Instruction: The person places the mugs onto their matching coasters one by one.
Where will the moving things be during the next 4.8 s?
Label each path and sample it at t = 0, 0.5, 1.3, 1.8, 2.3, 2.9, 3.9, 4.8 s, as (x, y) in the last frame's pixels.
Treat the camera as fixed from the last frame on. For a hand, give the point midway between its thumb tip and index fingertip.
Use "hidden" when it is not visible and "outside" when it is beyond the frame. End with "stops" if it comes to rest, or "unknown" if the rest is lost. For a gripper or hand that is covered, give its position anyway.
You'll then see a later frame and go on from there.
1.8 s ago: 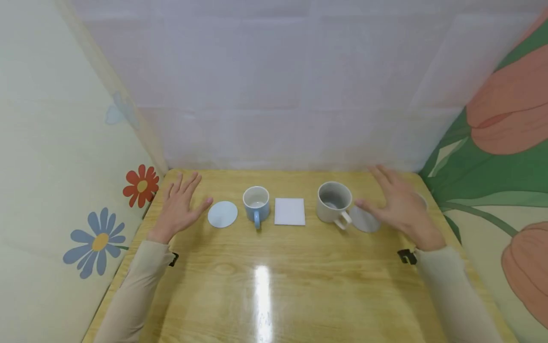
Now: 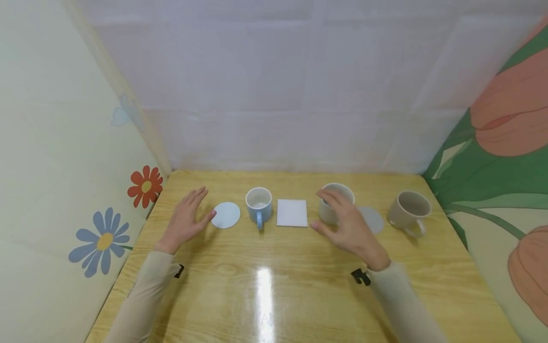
left hand: (213, 202) (215, 204) (217, 208) (221, 212) (220, 213) (220, 216) stops
right hand: (319, 209) (307, 216) (295, 221) (288, 222) (284, 223) (277, 222) (271, 223) (263, 226)

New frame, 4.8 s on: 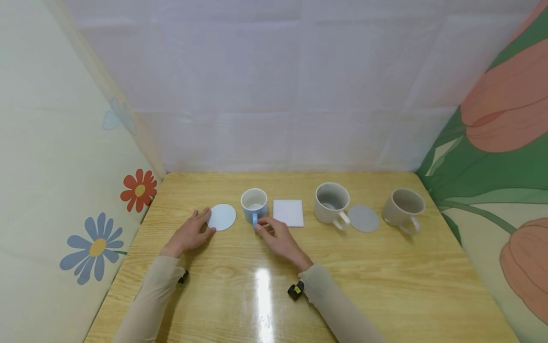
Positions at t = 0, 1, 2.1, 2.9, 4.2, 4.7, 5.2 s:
small blue mug: (254, 206) (255, 206) (254, 205) (253, 198) (240, 193) (237, 193) (233, 193)
right hand: (259, 227) (256, 227) (258, 226) (258, 219) (248, 214) (245, 214) (241, 214)

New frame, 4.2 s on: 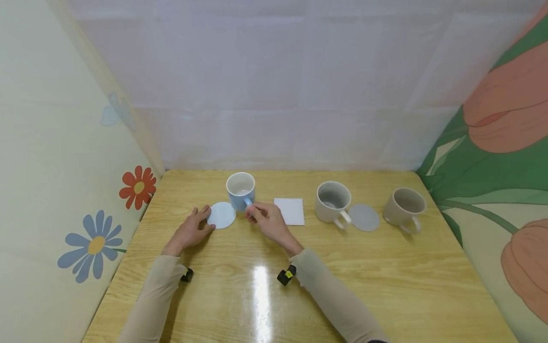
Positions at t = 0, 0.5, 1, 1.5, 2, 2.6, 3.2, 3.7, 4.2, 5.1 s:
small blue mug: (241, 191) (238, 191) (234, 192) (227, 192) (223, 195) (222, 195) (220, 197) (219, 199) (217, 202) (217, 204)
right hand: (249, 212) (246, 212) (242, 212) (236, 212) (234, 213) (232, 212) (231, 215) (230, 217) (230, 220) (228, 223)

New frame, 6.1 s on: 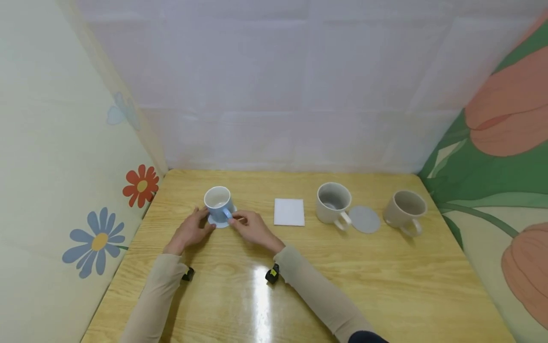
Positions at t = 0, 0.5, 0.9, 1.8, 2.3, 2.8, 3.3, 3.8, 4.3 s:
left hand: (215, 217) (214, 218) (212, 222) (213, 225) (217, 224) (224, 222) (228, 219) (235, 214) (244, 211)
right hand: (231, 221) (234, 219) (237, 219) (261, 217) (276, 215) (288, 214) (306, 208) (319, 205) (326, 206)

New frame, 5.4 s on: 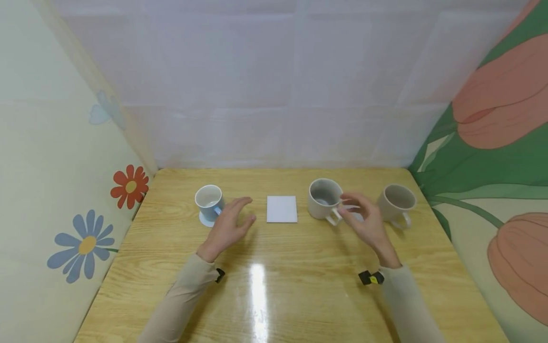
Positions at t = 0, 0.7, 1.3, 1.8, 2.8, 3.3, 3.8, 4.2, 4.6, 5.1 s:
left hand: (257, 210) (261, 211) (265, 209) (269, 209) (276, 212) stops
right hand: (346, 205) (349, 209) (348, 215) (344, 217) stops

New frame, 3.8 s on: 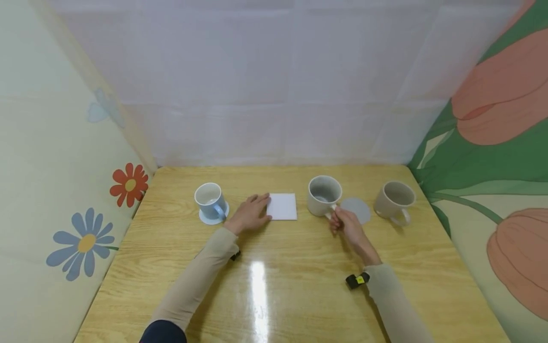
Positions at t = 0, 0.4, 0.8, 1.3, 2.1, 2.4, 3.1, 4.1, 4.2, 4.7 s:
large white mug: (325, 196) (324, 196) (324, 195) (324, 196) (325, 190) (325, 188) (322, 186) (312, 187) stops
right hand: (342, 215) (341, 214) (341, 215) (341, 214) (344, 210) (344, 209) (340, 208) (331, 207) (331, 207) (327, 206)

